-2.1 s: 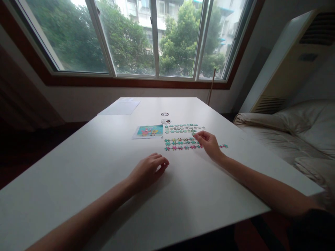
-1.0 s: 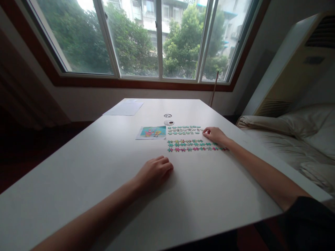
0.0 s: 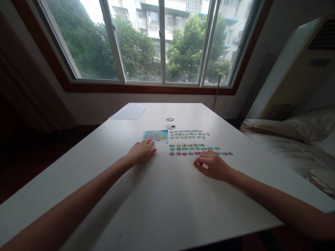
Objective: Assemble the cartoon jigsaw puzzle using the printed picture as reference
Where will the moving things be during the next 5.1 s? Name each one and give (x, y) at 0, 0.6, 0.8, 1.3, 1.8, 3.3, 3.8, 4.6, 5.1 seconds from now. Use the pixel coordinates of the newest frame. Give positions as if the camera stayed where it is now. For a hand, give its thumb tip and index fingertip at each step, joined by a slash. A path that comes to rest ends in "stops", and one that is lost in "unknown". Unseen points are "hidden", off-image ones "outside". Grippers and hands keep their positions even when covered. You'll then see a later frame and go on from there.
printed cartoon reference picture: (155, 137) (142, 158) (143, 159) stops
teal corner puzzle piece: hidden hidden hidden hidden hidden hidden hidden (191, 134) (179, 164)
left hand: (155, 149)/(155, 144) (140, 186)/(139, 172) (138, 184)/(141, 174) (130, 158)/(133, 154) stops
right hand: (197, 165)/(195, 167) (166, 191)/(158, 172) (161, 191)/(155, 172) (162, 191)/(156, 172) (161, 189)/(157, 172) (187, 132)/(185, 132) (210, 136)/(208, 135) (190, 137)/(189, 135) (182, 159)/(182, 162)

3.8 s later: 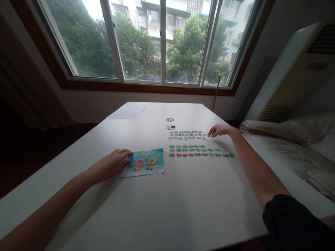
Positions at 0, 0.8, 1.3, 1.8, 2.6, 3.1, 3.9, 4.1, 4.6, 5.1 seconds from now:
teal corner puzzle piece: hidden (192, 136) (181, 167) (179, 172) stops
right hand: (212, 138)/(209, 137) (192, 139)/(190, 137) (184, 162)/(184, 165) (182, 175)/(179, 171) (194, 156)/(193, 156) (181, 173)/(179, 170) (188, 144)/(187, 145) (194, 131)/(193, 132) (189, 133)/(189, 132) (187, 131)/(187, 129)

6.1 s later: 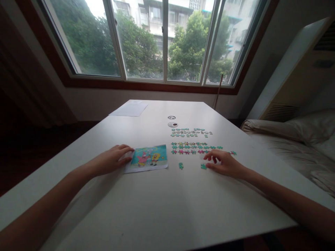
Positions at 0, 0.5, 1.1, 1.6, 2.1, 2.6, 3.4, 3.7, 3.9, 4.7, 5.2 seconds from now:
pale green corner puzzle piece: hidden hidden (176, 133) (176, 133) (176, 133) (174, 131) (176, 135) (213, 173) (215, 179) (218, 181) (220, 184)
right hand: (206, 165)/(205, 161) (210, 165)/(206, 163) (210, 165)/(209, 162) (212, 166)/(210, 163) (200, 144)/(198, 145) (176, 131)/(175, 130) (179, 139)/(177, 136) (216, 177)/(213, 174) (220, 180)/(217, 182) (223, 186)/(217, 181) (224, 192)/(224, 184)

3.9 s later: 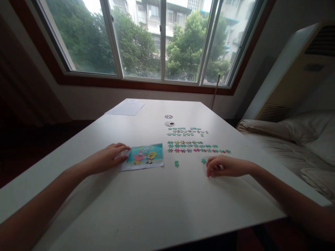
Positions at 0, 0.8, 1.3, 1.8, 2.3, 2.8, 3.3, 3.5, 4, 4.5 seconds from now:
pale green corner puzzle piece: (208, 175) (211, 177) (213, 180) stops
pale green corner puzzle piece: hidden (197, 131) (197, 131) (197, 131) (195, 130) (181, 183) (179, 187) stops
left hand: (128, 156)/(130, 150) (130, 157)/(131, 151) (130, 157)/(132, 151) (129, 156)/(131, 150) (129, 155)/(130, 149) (140, 159)/(143, 156) (168, 202)/(181, 194) (170, 202)/(184, 194) (173, 174)/(180, 169) (171, 175)/(179, 166)
right hand: (213, 176)/(210, 178) (216, 182)/(210, 177) (216, 187)/(217, 180) (202, 138)/(201, 139) (196, 131)/(195, 131) (183, 181)/(177, 181) (213, 180)/(209, 171) (217, 186)/(214, 178) (208, 161)/(204, 156) (205, 163)/(203, 160)

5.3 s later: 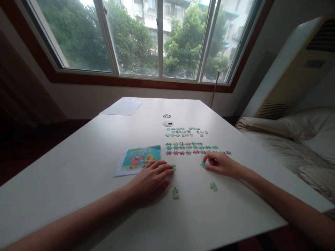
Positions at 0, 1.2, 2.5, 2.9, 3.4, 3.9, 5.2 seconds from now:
teal edge puzzle piece: (168, 135) (168, 135) (168, 135) (166, 134) (181, 135) (219, 168) (215, 165)
left hand: (168, 181)/(176, 174) (165, 180)/(174, 174) (163, 179)/(171, 173) (162, 178)/(170, 172) (163, 177)/(172, 174) (166, 179)/(174, 175) (165, 181)/(173, 178)
right hand: (206, 168)/(204, 164) (205, 167)/(203, 164) (171, 135)/(168, 135) (167, 136)/(166, 134) (180, 137)/(182, 135) (216, 165)/(212, 166) (204, 154)/(204, 155)

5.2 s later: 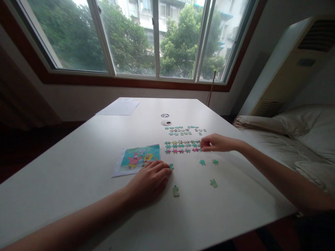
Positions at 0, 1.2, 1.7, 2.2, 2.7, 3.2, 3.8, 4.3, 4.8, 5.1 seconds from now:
teal edge puzzle piece: (172, 134) (170, 132) (210, 150) (221, 158) (222, 160) (221, 160) (221, 160) (221, 160) (221, 160) hidden
green edge puzzle piece: hidden hidden (177, 133) (177, 133) (177, 133) (177, 133) (177, 133) (176, 133) (187, 135) (218, 161)
left hand: (165, 178)/(173, 175) (164, 177)/(172, 173) (164, 178)/(171, 175) (165, 177)/(174, 174) (166, 177)/(174, 174) (166, 177)/(174, 173) (165, 176)/(174, 172) (165, 175)/(174, 172) (164, 176)/(172, 173) (169, 171)/(174, 171)
right hand: (203, 151)/(204, 151) (172, 134)/(170, 132) (211, 151)/(211, 150) (221, 159)/(222, 160) (225, 164)/(222, 160) (218, 148)/(219, 148) (178, 135)/(174, 133) (177, 137)/(175, 134) (189, 138)/(187, 138) (219, 163)/(220, 163)

